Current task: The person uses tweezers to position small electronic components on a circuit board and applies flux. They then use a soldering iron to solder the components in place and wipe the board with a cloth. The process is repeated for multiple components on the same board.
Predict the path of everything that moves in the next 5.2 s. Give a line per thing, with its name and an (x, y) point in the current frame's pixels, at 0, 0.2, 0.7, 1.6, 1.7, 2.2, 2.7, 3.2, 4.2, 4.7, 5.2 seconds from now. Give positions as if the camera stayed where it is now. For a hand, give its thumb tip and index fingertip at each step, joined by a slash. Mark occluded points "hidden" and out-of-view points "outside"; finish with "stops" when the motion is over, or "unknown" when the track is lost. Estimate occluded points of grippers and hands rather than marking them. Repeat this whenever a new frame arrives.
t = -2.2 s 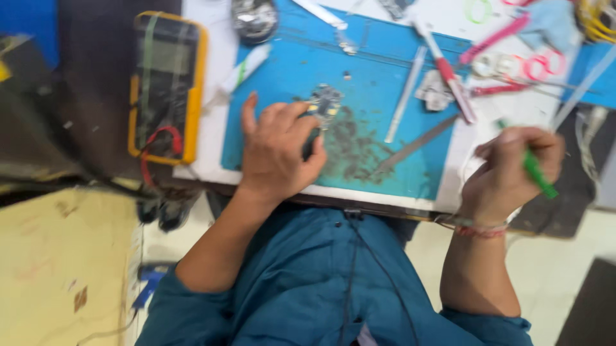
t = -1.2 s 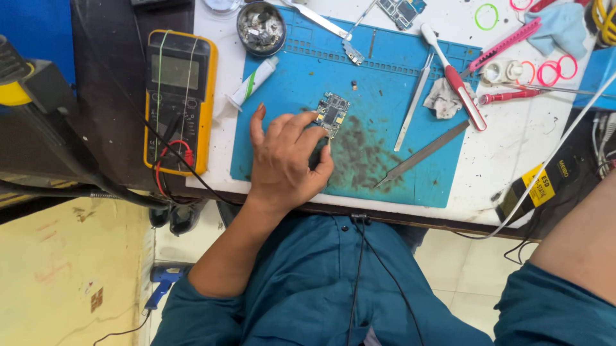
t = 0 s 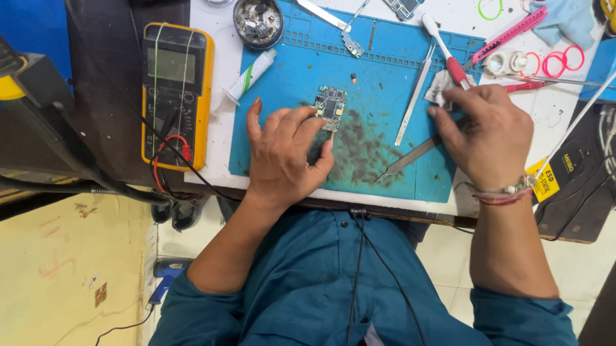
metal tweezers: (414, 96) (414, 96) (418, 93) (369, 164) (366, 169) (377, 175) hidden hidden (364, 203) (374, 203) (448, 175)
stained white cloth: (441, 89) (428, 110) (343, 155) (323, 155) (323, 155) (336, 163) (341, 176) (337, 175) (355, 173) (379, 170) (368, 183)
left hand: (329, 144)/(321, 123) (344, 164)/(335, 127) (341, 161)/(352, 147) (312, 146)/(326, 133) (312, 145)/(326, 133) (328, 172)/(315, 144) (339, 175)/(340, 169) (338, 170)/(338, 163) (360, 179)/(368, 168) (372, 204)/(371, 192) (359, 189)/(368, 161)
right hand: (445, 110)/(456, 97) (427, 130)/(426, 125) (406, 90)/(430, 80) (367, 174)/(360, 160) (365, 178)/(358, 164) (363, 178)/(363, 170) (363, 173)/(362, 165) (360, 171)/(361, 165) (384, 186)/(371, 169) (382, 199)/(369, 168) (412, 177)/(398, 173)

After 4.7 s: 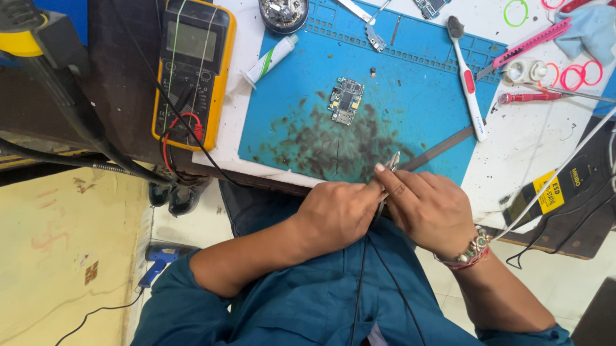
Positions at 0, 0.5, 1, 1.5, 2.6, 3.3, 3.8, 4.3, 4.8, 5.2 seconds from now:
metal tweezers: (382, 200) (459, 176) (430, 177) (413, 131) (405, 139) stops
stained white cloth: (390, 166) (380, 178) hidden hidden hidden hidden hidden hidden hidden hidden
left hand: (380, 200)/(380, 189) (370, 184)/(381, 157) (362, 180)/(367, 171) (338, 140)/(339, 118) stops
right hand: (390, 197)/(379, 164) (423, 176)/(408, 171) (381, 184)/(385, 169) (374, 133)/(374, 124) (365, 130)/(367, 121) (364, 131)/(366, 122) (363, 132)/(365, 122) (364, 129)/(367, 120) (365, 128)/(368, 122) (362, 132)/(363, 124)

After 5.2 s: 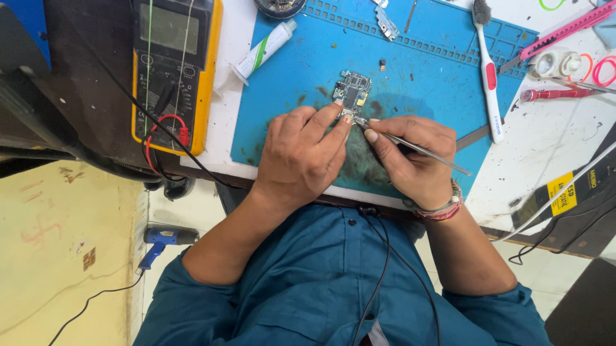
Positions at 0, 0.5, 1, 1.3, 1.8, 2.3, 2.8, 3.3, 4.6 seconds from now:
small circuit board: (351, 95) (352, 95) (351, 96) (351, 96) (349, 105) (345, 115) stops
metal tweezers: (415, 147) (416, 147) (417, 147) (421, 144) (435, 139) (420, 146) stops
right hand: (370, 133)/(373, 125) (370, 135)/(373, 126) (371, 133)/(374, 125) (377, 128)/(381, 121) (395, 118)/(399, 111) (379, 125)/(384, 120) stops

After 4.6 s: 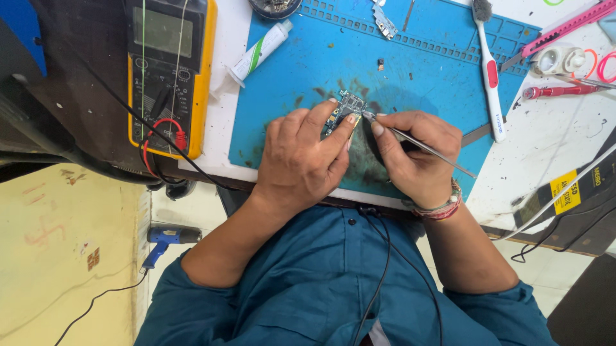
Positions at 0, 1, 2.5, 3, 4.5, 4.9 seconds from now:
metal tweezers: (420, 145) (419, 145) (404, 174) (524, 140) (438, 136) (438, 137)
flux syringe with green label: (259, 51) (259, 51) (259, 51) (259, 51) (342, 92) (346, 93)
left hand: (345, 143)/(351, 114) (345, 142)/(352, 115) (344, 156)/(349, 126) (359, 137)/(373, 121) (330, 100)/(338, 76) (332, 99)/(343, 77)
right hand: (378, 122)/(384, 117) (377, 123)/(382, 118) (354, 167)/(361, 154) (576, 140)/(496, 116) (406, 125)/(414, 107) (402, 123)/(409, 109)

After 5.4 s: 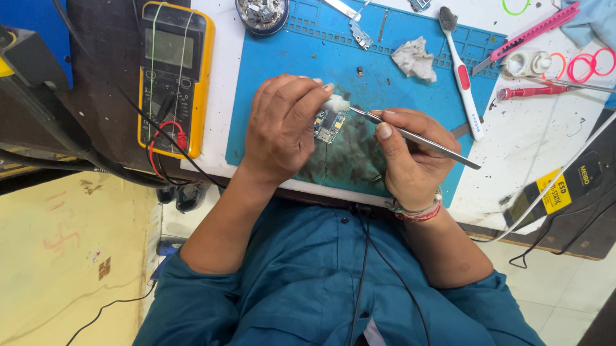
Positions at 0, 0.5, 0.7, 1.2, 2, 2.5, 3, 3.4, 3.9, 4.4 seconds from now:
metal tweezers: (416, 138) (416, 142) (418, 144) (394, 156) (384, 159) (383, 161) (384, 162) (383, 162) (385, 162) (391, 161)
flux syringe with green label: (333, 100) (335, 100) (311, 78) (259, 59) stops
left hand: (318, 106)/(329, 85) (319, 106)/(327, 85) (299, 93)/(301, 64) (337, 144)/(329, 111) (333, 145)/(331, 117) unknown
right hand: (383, 125)/(388, 115) (387, 133)/(393, 120) (393, 134)/(399, 119) (379, 147)/(381, 134) (370, 152)/(371, 141) (370, 153)/(371, 144) (373, 154)/(370, 144) (370, 154)/(370, 145) (372, 153)/(379, 141) (379, 151)/(382, 142)

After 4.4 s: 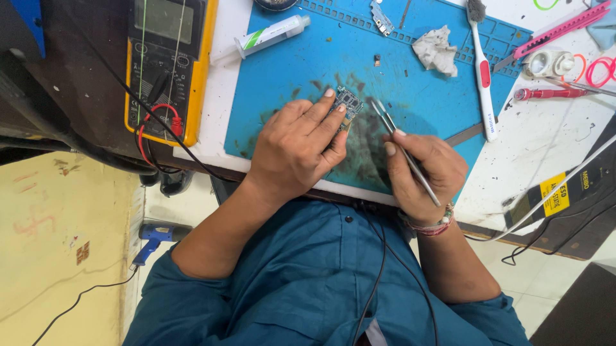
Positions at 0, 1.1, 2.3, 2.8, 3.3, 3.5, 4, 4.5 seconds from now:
metal tweezers: (407, 154) (385, 163) (451, 72) stops
green soldering iron: hidden hidden hidden hidden hidden (461, 170) (407, 162) (404, 162)
right hand: (391, 141)/(396, 133) (374, 155)/(380, 142) (439, 141)/(482, 110) unknown

